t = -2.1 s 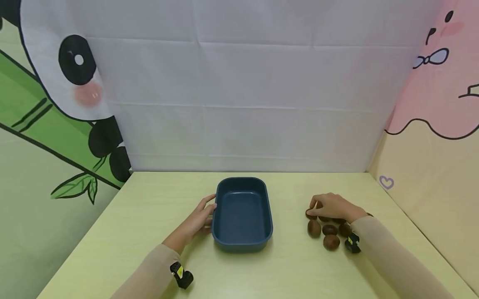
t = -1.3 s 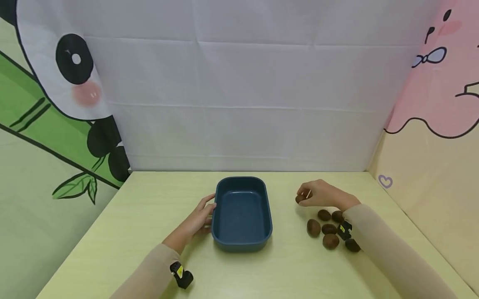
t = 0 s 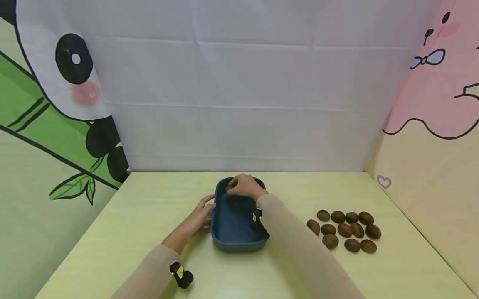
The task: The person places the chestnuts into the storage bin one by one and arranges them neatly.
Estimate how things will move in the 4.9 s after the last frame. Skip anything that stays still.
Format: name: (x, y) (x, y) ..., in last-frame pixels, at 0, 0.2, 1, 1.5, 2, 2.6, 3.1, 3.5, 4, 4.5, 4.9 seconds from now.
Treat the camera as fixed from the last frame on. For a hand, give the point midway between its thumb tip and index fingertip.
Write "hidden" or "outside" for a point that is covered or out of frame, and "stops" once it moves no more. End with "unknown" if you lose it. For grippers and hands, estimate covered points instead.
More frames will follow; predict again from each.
large brown chestnut: (314, 226) (314, 226) (314, 226) (314, 226) (314, 226) (314, 226) (312, 228) (309, 224) (288, 205) (253, 189) (234, 189)
right hand: (221, 188) (222, 192) (220, 189) (226, 183) (260, 193) (293, 223) (300, 227) (297, 223) (278, 205) (242, 191) (225, 190)

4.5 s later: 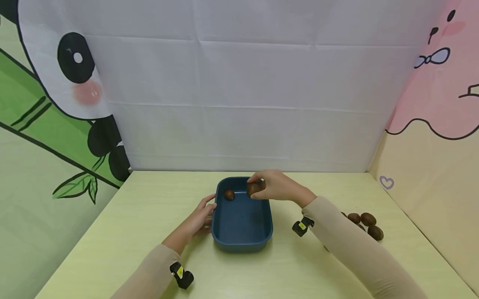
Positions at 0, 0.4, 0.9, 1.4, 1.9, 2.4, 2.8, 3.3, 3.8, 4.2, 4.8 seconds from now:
large brown chestnut: (254, 189) (235, 189) (229, 196) (230, 200) (226, 203) stops
right hand: (244, 190) (226, 189) (218, 196) (220, 200) (219, 202) (218, 204) (219, 204) (231, 190) (265, 186) (298, 201) (314, 217)

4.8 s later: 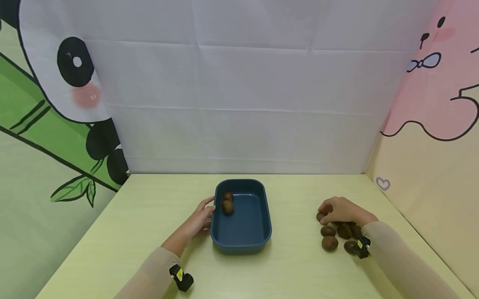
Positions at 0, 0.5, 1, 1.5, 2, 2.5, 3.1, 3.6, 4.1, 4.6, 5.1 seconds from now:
oval brown chestnut: (322, 217) (318, 213) (295, 203) (260, 201) (232, 211) (228, 220) stops
right hand: (313, 217) (308, 213) (286, 204) (251, 202) (225, 211) (219, 219) (220, 219) (220, 217) (231, 207) (258, 203) (295, 217)

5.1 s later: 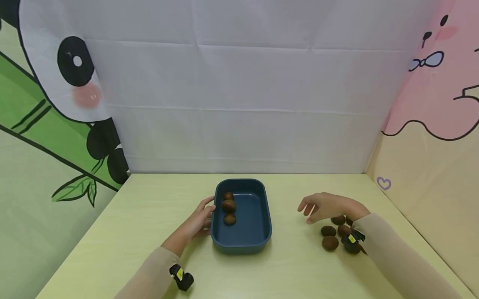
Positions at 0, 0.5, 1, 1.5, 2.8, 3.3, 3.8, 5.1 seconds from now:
dark brown chestnut: (328, 231) (328, 231) (328, 230) (326, 229) (243, 220) (230, 228) stops
right hand: (296, 217) (317, 226) (319, 230) (319, 228) (235, 221) (222, 229) (221, 228) (268, 217)

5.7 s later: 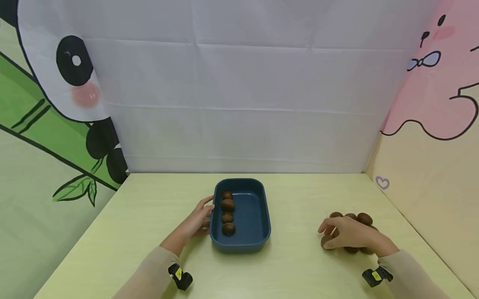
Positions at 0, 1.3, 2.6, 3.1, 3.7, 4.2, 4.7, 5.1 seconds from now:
round brown chestnut: (328, 242) (319, 232) (236, 233) (228, 238) stops
right hand: (314, 239) (307, 233) (227, 234) (220, 238) (219, 236) (233, 222) (279, 206) (320, 211)

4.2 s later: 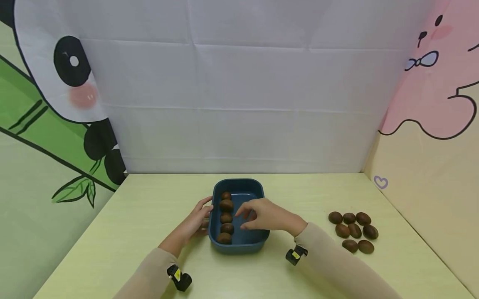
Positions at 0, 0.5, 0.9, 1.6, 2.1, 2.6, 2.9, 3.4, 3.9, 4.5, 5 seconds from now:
oval brown chestnut: (335, 218) (335, 218) (335, 218) (335, 217) (326, 209) (296, 193) (272, 188) (245, 188) (238, 190) (239, 195) (238, 198)
right hand: (232, 223) (279, 206) (319, 211) (324, 218) (316, 210) (287, 196) (264, 190) (236, 189) (233, 193) stops

